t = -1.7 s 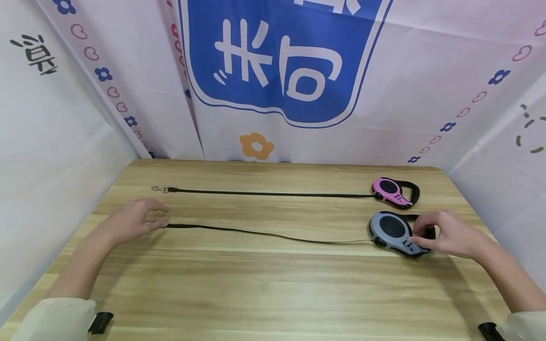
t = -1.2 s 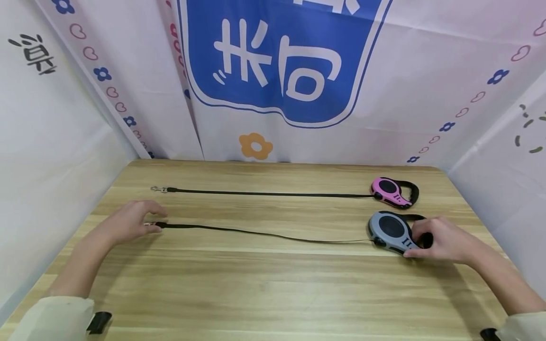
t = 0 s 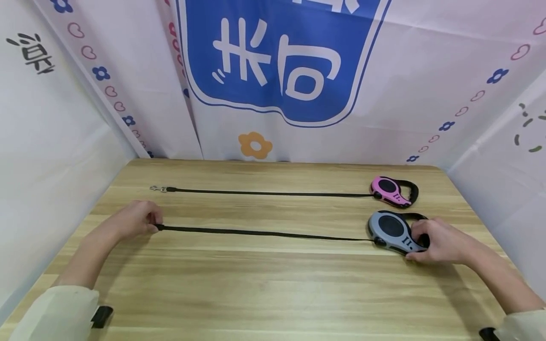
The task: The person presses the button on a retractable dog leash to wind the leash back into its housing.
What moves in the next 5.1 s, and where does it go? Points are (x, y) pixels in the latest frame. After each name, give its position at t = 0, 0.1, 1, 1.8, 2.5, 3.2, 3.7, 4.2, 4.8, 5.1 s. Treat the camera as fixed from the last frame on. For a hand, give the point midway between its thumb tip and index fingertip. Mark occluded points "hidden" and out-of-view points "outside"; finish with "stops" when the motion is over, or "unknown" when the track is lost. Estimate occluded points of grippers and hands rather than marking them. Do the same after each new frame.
gray retractable dog leash: (396, 232) (396, 232) (396, 226) (396, 220) (397, 215) (401, 215) (404, 219) (407, 218) stops
left hand: (153, 228) (153, 229) (150, 231) (146, 221) (144, 212) stops
right hand: (404, 252) (404, 252) (403, 242) (406, 226) (408, 218) (411, 207) (411, 204) (419, 200) stops

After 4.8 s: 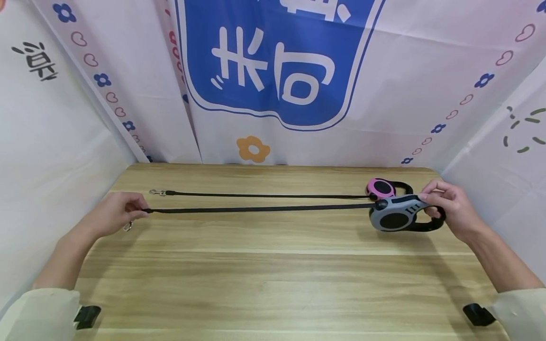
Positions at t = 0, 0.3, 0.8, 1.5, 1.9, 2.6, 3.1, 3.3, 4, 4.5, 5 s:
gray retractable dog leash: (399, 214) (399, 214) (398, 213) (386, 212) (385, 218) (383, 221) (383, 218) (384, 215) stops
left hand: (141, 215) (143, 213) (142, 213) (156, 206) (154, 206) (151, 206) (154, 207) (155, 206) (159, 206) stops
right hand: (413, 198) (414, 197) (413, 199) (401, 196) (399, 208) (396, 209) (398, 202) (399, 200) (398, 199) stops

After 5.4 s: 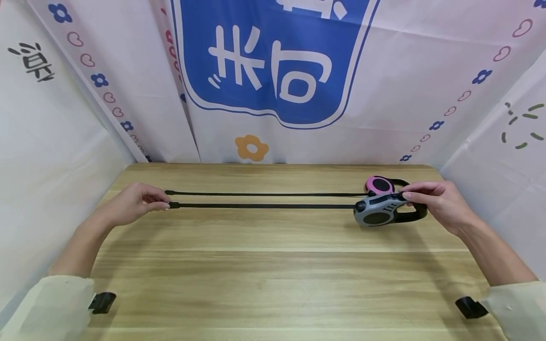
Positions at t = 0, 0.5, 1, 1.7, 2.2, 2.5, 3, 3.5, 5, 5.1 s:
gray retractable dog leash: (381, 210) (379, 210) (379, 210) (380, 210) (378, 210) (376, 210) (374, 209) (374, 209) (370, 208) (369, 207)
left hand: (162, 206) (165, 206) (168, 205) (169, 204) (171, 204) (172, 204) (173, 205) (175, 206) (182, 203) (183, 202)
right hand: (395, 194) (391, 193) (390, 194) (390, 194) (390, 194) (386, 195) (385, 195) (384, 194) (378, 193) (377, 192)

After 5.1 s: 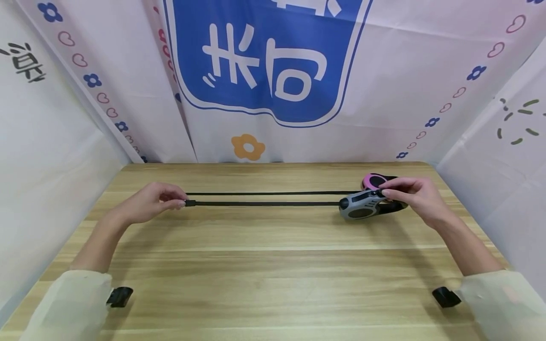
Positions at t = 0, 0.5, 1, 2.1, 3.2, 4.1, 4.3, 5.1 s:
left hand: (179, 203) (182, 201) (184, 197) (194, 196) (199, 195) stops

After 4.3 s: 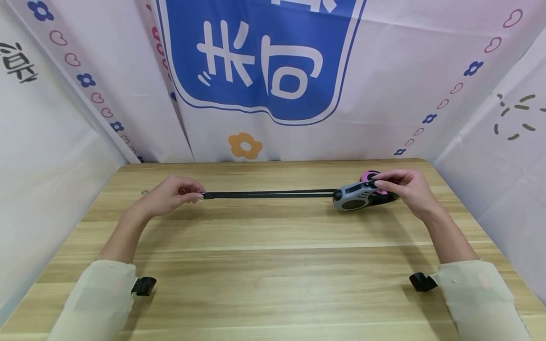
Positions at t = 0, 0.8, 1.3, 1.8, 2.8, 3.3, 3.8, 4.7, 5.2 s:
gray retractable dog leash: (358, 196) (358, 197) (356, 196) (356, 196) (351, 198) (349, 199) (347, 199) stops
left hand: (197, 196) (197, 197) (200, 196) (202, 196) (205, 198) (207, 199) (208, 199) stops
right hand: (367, 182) (366, 182) (364, 182) (364, 182) (359, 183) (357, 184) (356, 184) (354, 184) (351, 184)

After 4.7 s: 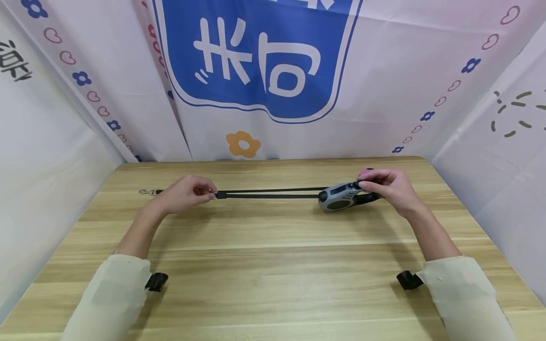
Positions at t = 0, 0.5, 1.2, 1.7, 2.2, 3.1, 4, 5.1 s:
gray retractable dog leash: (344, 197) (342, 197) (341, 197) (340, 196) (339, 197) (337, 197) (334, 198) (332, 197)
left hand: (208, 197) (210, 197) (211, 195) (211, 195) (214, 196) (216, 198) (221, 198) (223, 199)
right hand: (352, 182) (349, 182) (349, 182) (348, 182) (347, 183) (344, 183) (341, 183) (339, 183)

